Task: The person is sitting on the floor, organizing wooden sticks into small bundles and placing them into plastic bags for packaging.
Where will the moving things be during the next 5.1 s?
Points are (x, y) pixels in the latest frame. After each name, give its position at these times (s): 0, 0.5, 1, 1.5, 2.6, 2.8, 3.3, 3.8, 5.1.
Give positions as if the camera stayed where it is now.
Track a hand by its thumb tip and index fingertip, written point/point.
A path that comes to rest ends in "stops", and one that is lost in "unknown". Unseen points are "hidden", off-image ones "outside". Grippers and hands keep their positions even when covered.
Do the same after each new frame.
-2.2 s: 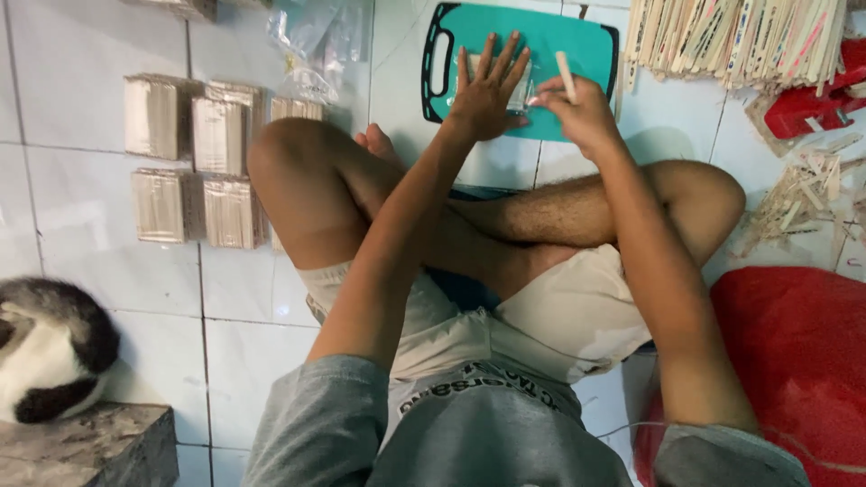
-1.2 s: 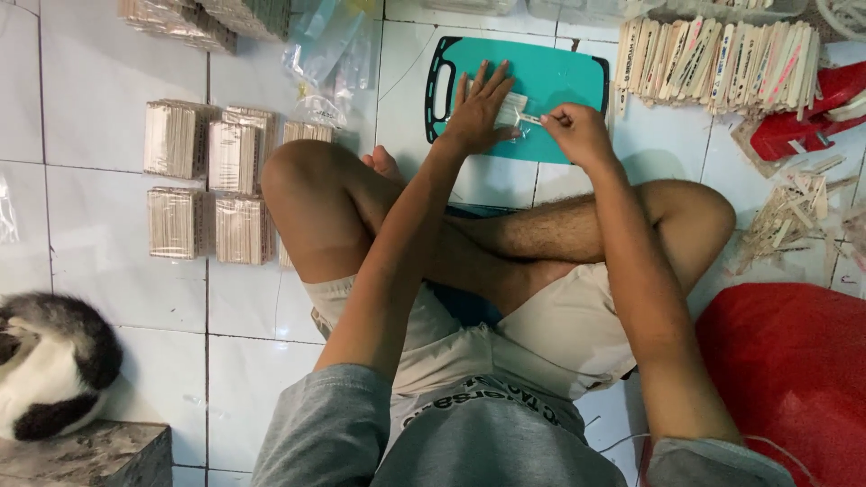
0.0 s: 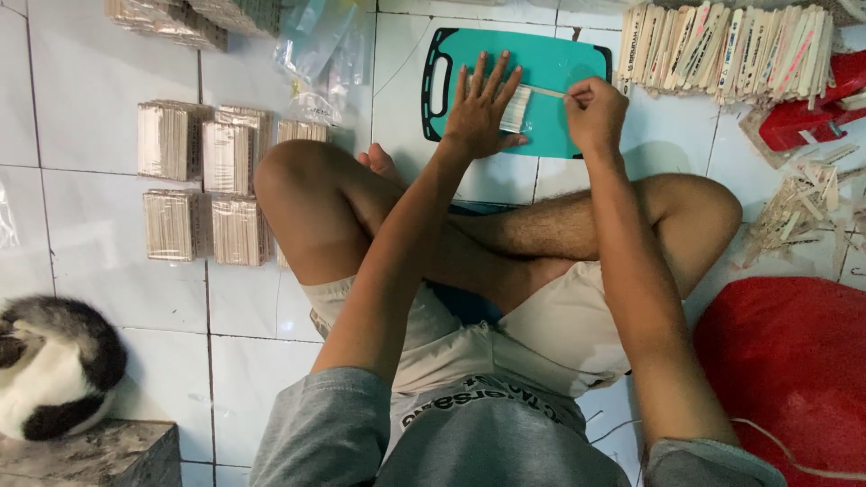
clear plastic bag of wooden sticks: (501, 104) (509, 103) (520, 106) (520, 105) (474, 114) stops
small bunch of printed wooden sticks: hidden hidden hidden (739, 24) (536, 85) (529, 73) (534, 75) (527, 86) (517, 84)
left hand: (528, 138)/(518, 68) (532, 137)/(516, 63) (528, 136)/(518, 64) (529, 136)/(517, 65) (544, 73)/(551, 55) (534, 67)/(537, 54) (530, 65)/(531, 53) (534, 74)/(526, 60) (525, 65)/(511, 41)
right hand: (571, 102)/(570, 97) (629, 90)/(629, 94) (654, 87)/(657, 90) (719, 32)/(738, 48) (548, 80)/(529, 96) (532, 85)/(521, 105) (536, 87)/(538, 90) (532, 88)/(537, 101) (523, 96)/(525, 87)

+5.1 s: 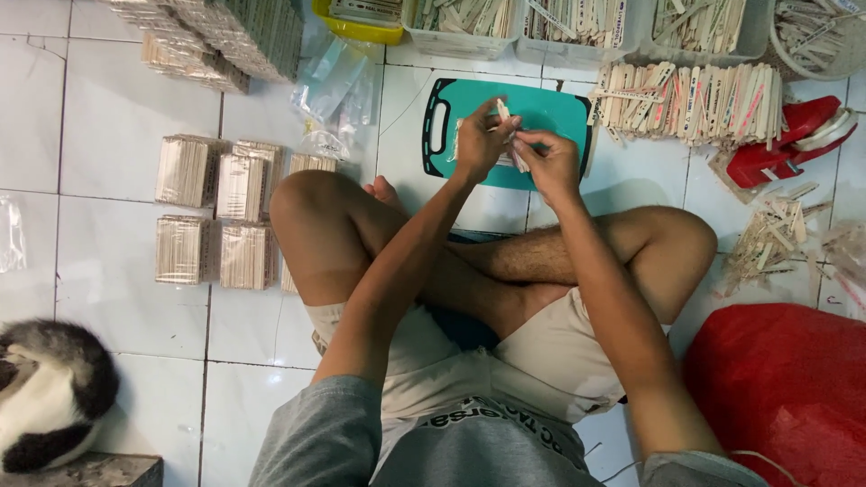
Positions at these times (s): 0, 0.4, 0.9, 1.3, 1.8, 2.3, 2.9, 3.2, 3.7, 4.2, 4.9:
clear plastic bag of wooden sticks: (476, 143) (476, 143) (476, 143) (476, 143) (476, 143) (490, 135) (490, 130) stops
small bunch of printed wooden sticks: (510, 133) (505, 129) (506, 132) (511, 129) (532, 128) (541, 156) (537, 160) (536, 156) (531, 163) stops
left hand: (516, 117)/(503, 99) (510, 113)/(499, 83) (509, 117)/(503, 88) (518, 122)/(517, 106) (520, 130)/(510, 105) (507, 143)/(505, 116) (508, 149)/(506, 120) stops
right hand: (516, 142)/(517, 134) (513, 154)/(514, 138) (514, 170)/(521, 150) (519, 151)/(520, 132) (534, 135)/(537, 123) (539, 161)/(539, 156) (533, 164)/(534, 157) (535, 162)/(536, 155) (526, 169)/(530, 164) stops

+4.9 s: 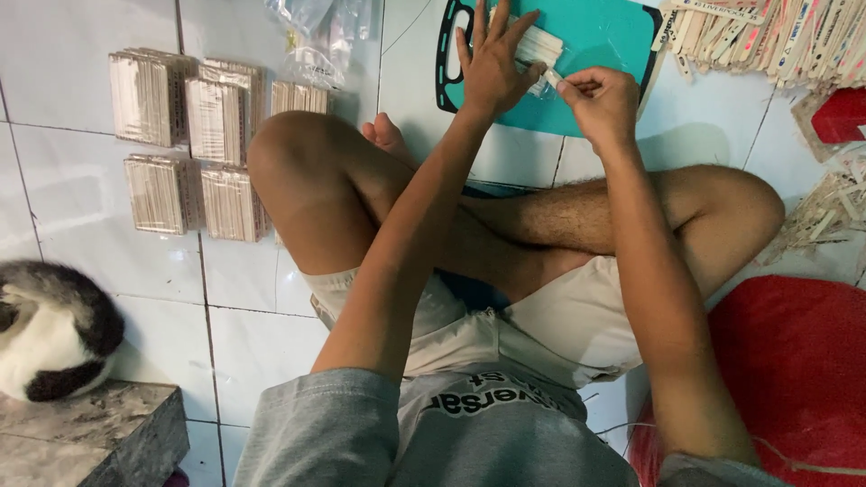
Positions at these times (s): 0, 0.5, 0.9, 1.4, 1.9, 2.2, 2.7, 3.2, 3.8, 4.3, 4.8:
clear plastic bag of wooden sticks: (530, 49) (530, 48) (529, 49) (526, 49) (521, 53) (520, 60) (515, 43) (515, 44) (504, 44) (511, 51) (507, 54)
small bunch of printed wooden sticks: (559, 82) (563, 87) (562, 92) (564, 92) (566, 93) (555, 100) (562, 95) (549, 81) (555, 76) (570, 83) (550, 86)
left hand: (540, 63)/(534, 14) (538, 67)/(534, 15) (537, 67)/(534, 16) (535, 65)/(532, 13) (532, 46)/(533, 5) (529, 60)/(530, 15) (529, 51)/(527, 6) (526, 51)/(519, 2) (527, 47)/outside (529, 56)/(525, 22) (529, 61)/(525, 24)
right hand: (562, 88)/(564, 83) (568, 93)/(586, 84) (561, 97)/(566, 87) (570, 97)/(557, 82) (575, 104)/(572, 90) (571, 114)/(565, 108) (586, 115)/(580, 110) (551, 87)/(550, 83) (566, 75)/(572, 63) (581, 99)/(583, 89) (561, 96)/(555, 88)

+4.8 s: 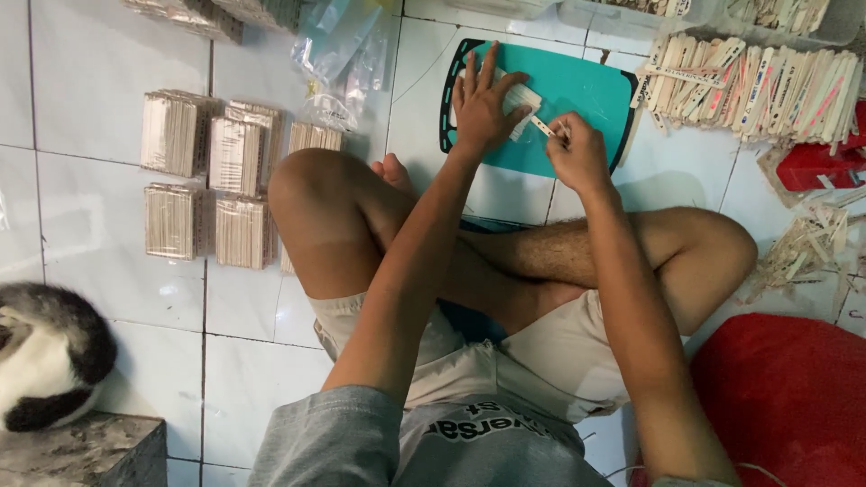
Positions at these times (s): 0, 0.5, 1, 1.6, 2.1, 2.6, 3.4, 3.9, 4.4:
small bunch of printed wooden sticks: (547, 130) (551, 132) (556, 126) (552, 126) (546, 129) (550, 151) (532, 169) (528, 151) (564, 141)
left hand: (527, 110)/(524, 79) (522, 114)/(525, 82) (524, 113)/(525, 81) (526, 113)/(529, 89) (511, 104)/(523, 82) (517, 99)/(495, 58) (510, 107)/(501, 59) (510, 109)/(503, 60) (521, 116)/(541, 83)
right hand: (557, 139)/(551, 132) (543, 130)/(541, 121) (548, 124)/(545, 117) (547, 129)/(541, 121) (539, 125)/(547, 127) (554, 154)/(559, 158) (537, 166)/(534, 162) (533, 141)/(531, 142) (569, 144)/(572, 148)

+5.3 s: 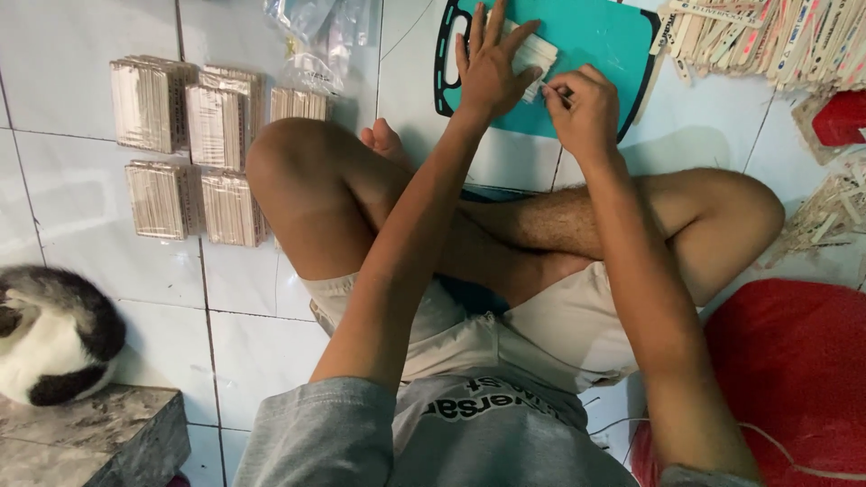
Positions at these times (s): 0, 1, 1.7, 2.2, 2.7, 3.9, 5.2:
clear plastic bag of wooden sticks: (525, 55) (529, 58) (527, 57) (527, 58) (527, 58) (522, 36) (527, 36)
left hand: (533, 71)/(535, 24) (530, 77)/(531, 23) (528, 75)/(528, 26) (528, 77)/(535, 30) (522, 76)/(539, 32) (518, 63)/outside (512, 65)/outside
right hand: (548, 90)/(550, 89) (551, 92)/(553, 91) (547, 89)/(549, 91) (550, 83)/(552, 85) (548, 86)/(546, 90) (567, 126)/(567, 131) (525, 117)/(522, 92)

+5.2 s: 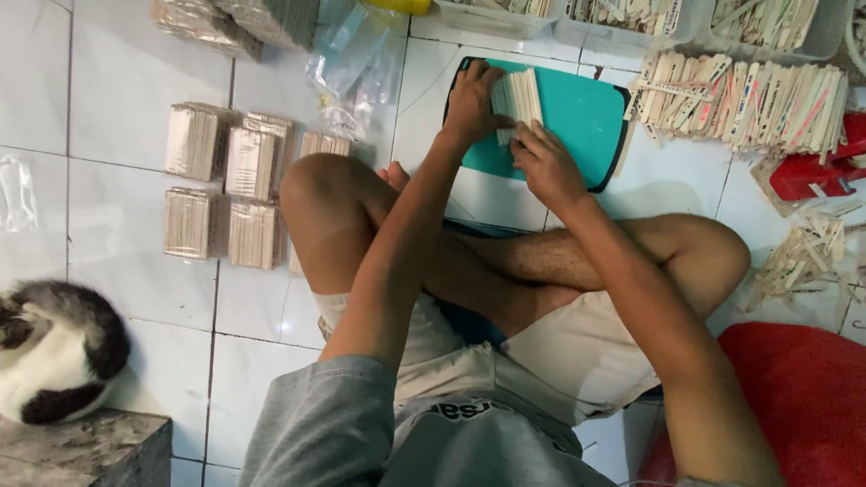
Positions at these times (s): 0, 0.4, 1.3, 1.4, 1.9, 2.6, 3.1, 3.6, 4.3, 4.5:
clear plastic bag of wooden sticks: (516, 99) (516, 100) (517, 96) (516, 92) (519, 101) (546, 95) (541, 96) (531, 114) (521, 107) (518, 105)
left hand: (504, 124)/(502, 72) (504, 123)/(505, 68) (506, 120)/(503, 67) (506, 118)/(501, 63) (522, 75)/(512, 70) (520, 105)/(521, 94) (521, 118)/(519, 104) (537, 126)/(539, 107) (535, 120)/(545, 106) (532, 116)/(537, 111)
right hand: (515, 163)/(511, 142) (511, 154)/(509, 139) (522, 129)/(520, 134) (528, 118)/(523, 134) (529, 116)/(548, 100) (529, 99)/(546, 88) (527, 103)/(544, 88) (537, 127)/(535, 107) outside (536, 15)/outside

